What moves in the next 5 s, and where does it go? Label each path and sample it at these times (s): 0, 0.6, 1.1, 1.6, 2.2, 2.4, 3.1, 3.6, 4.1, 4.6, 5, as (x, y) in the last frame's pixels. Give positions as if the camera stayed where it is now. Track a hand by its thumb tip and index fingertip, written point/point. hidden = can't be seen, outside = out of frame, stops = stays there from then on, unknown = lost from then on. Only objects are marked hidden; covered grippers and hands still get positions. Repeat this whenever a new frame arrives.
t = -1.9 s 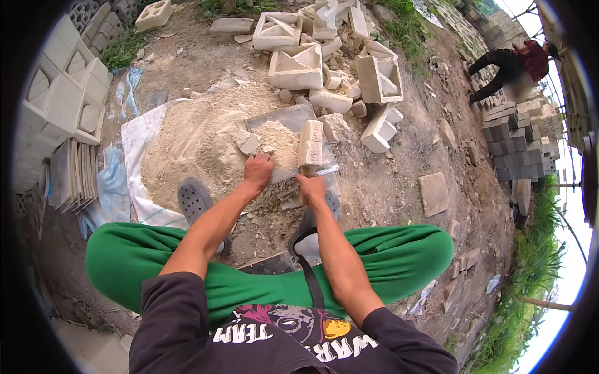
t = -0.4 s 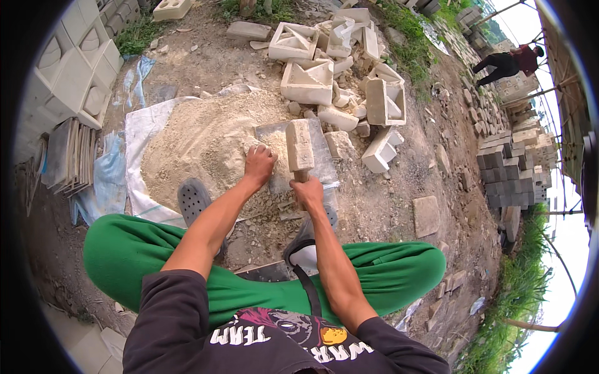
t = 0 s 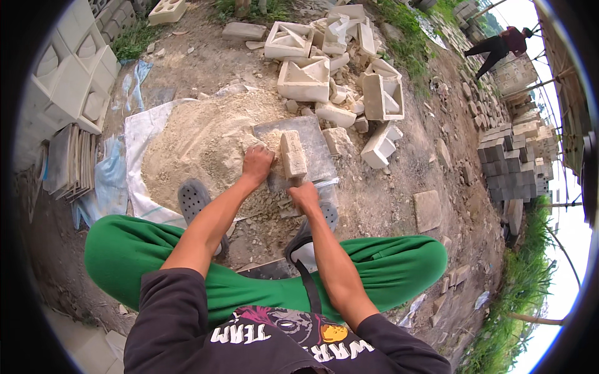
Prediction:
wooden block-headed mallet: (293, 158) (313, 160) (304, 138) (306, 139) (302, 136) (306, 135) (294, 155) (295, 149) (298, 145) stops
right hand: (290, 191)/(298, 191) (300, 186)/(304, 189) (292, 168)/(298, 171) (293, 171)/(299, 173) (290, 168)/(296, 171) (291, 167)/(297, 170) (287, 183)/(296, 185) (286, 177)/(294, 179) stops

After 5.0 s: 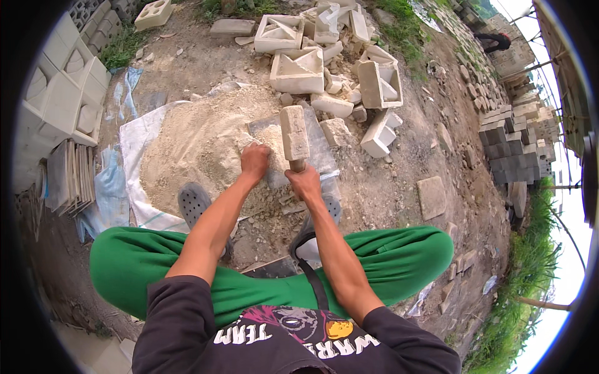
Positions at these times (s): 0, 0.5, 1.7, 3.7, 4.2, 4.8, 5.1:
wooden block-headed mallet: (295, 137) (299, 146) (314, 152) (299, 130) (297, 135) (295, 144) (298, 134)
right hand: (287, 174)/(294, 174) (295, 180)/(303, 180) (301, 180)/(306, 185) (285, 166)/(293, 167) stops

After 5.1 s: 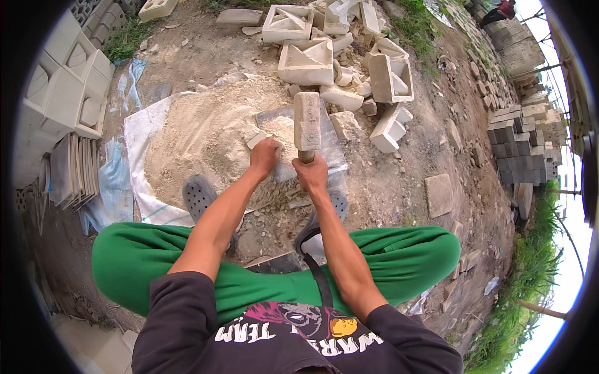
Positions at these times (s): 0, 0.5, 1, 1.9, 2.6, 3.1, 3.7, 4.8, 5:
wooden block-headed mallet: (307, 126) (304, 132) (298, 136) (321, 143) (308, 129) (294, 139) (293, 139) (295, 141) (303, 137)
left hand: (277, 148)/(279, 148) (280, 147)/(281, 146) (277, 148)/(279, 146) (283, 144)/(279, 142) (281, 141)/(280, 138) (264, 143)/(262, 130) (267, 144)/(265, 133) (269, 149)/(266, 134) (269, 157)/(268, 142)
right hand: (294, 161)/(301, 161) (294, 165)/(302, 165) (290, 170)/(299, 171) (307, 172)/(316, 172) (297, 163)/(305, 162) (292, 173)/(300, 174) (295, 174)/(304, 177) (293, 176)/(301, 177) (299, 171)/(309, 177)

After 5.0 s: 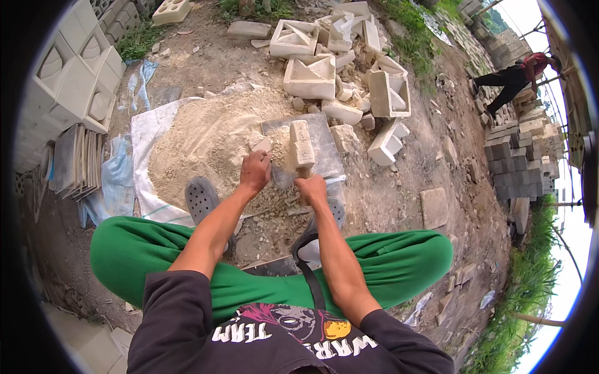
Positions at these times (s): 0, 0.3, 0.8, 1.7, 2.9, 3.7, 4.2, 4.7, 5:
wooden block-headed mallet: (301, 148) (322, 153) (319, 155) (319, 155) (301, 149) (321, 153) stops
left hand: (268, 166)/(268, 151) (292, 179)/(273, 162) (297, 176)/(274, 156) (291, 165)/(288, 149) (291, 182)/(285, 161) (280, 151)/(280, 136) (267, 149)/(266, 136) (286, 160)/(287, 149) (280, 155)/(282, 135)
right hand: (297, 181)/(306, 186) (311, 180)/(315, 185) (304, 183)/(309, 187) (305, 184)/(309, 188) (300, 178)/(307, 181) (310, 181)/(314, 186) (305, 181)/(307, 191) stops

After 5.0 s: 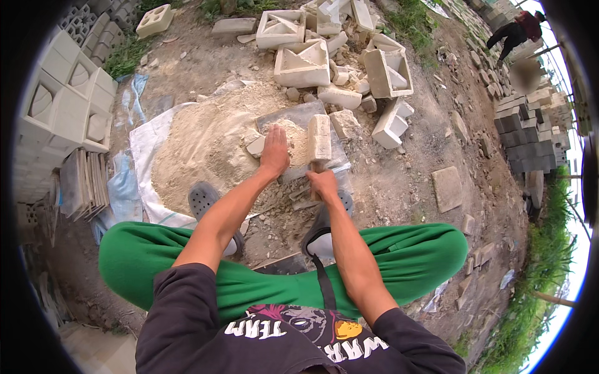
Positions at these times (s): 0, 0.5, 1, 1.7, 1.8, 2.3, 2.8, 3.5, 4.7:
wooden block-headed mallet: (319, 142) (319, 143) (307, 128) (302, 139) (306, 133) (308, 140) (321, 144) (320, 134) (306, 128)
left hand: (282, 149)/(281, 128) (287, 152)/(292, 136) (284, 168)/(287, 154) (283, 168)/(285, 152) (283, 167)/(285, 152) (290, 174)/(284, 154) (302, 162)/(295, 142) (293, 158)/(287, 139) (291, 173)/(283, 151)
right hand: (307, 173)/(312, 180) (307, 174)/(311, 181) (297, 162)/(301, 166) (301, 172)/(309, 175) (301, 167)/(310, 171) (304, 172)/(312, 177) (311, 173)/(316, 178) (314, 168)/(320, 172) (300, 165)/(307, 170)

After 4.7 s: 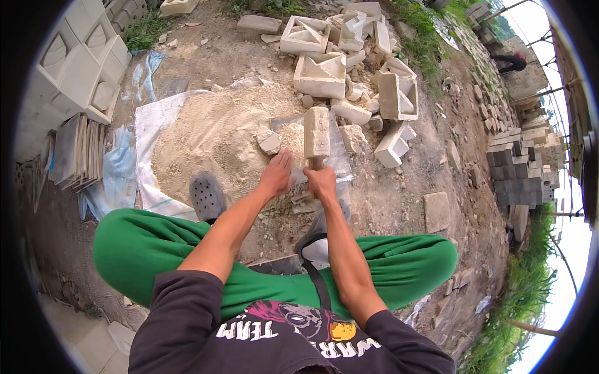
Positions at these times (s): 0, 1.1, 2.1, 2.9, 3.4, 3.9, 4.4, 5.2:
wooden block-headed mallet: (316, 137) (329, 152) (317, 143) (316, 141) (310, 148) (332, 129) (306, 146) (331, 150)
left hand: (294, 177)/(289, 155) (290, 147)/(290, 130) (292, 170)/(289, 149) (292, 176)/(288, 155) (292, 176)/(288, 157) (284, 161)/(286, 156) (285, 177)/(283, 160) (306, 167)/(300, 148)
right hand: (305, 171)/(311, 177) (315, 180)/(317, 189) (304, 172)/(309, 178) (306, 174)/(312, 176) (302, 180)/(308, 187) (318, 162)/(321, 168) (300, 179)/(305, 184) (316, 177)/(319, 187)

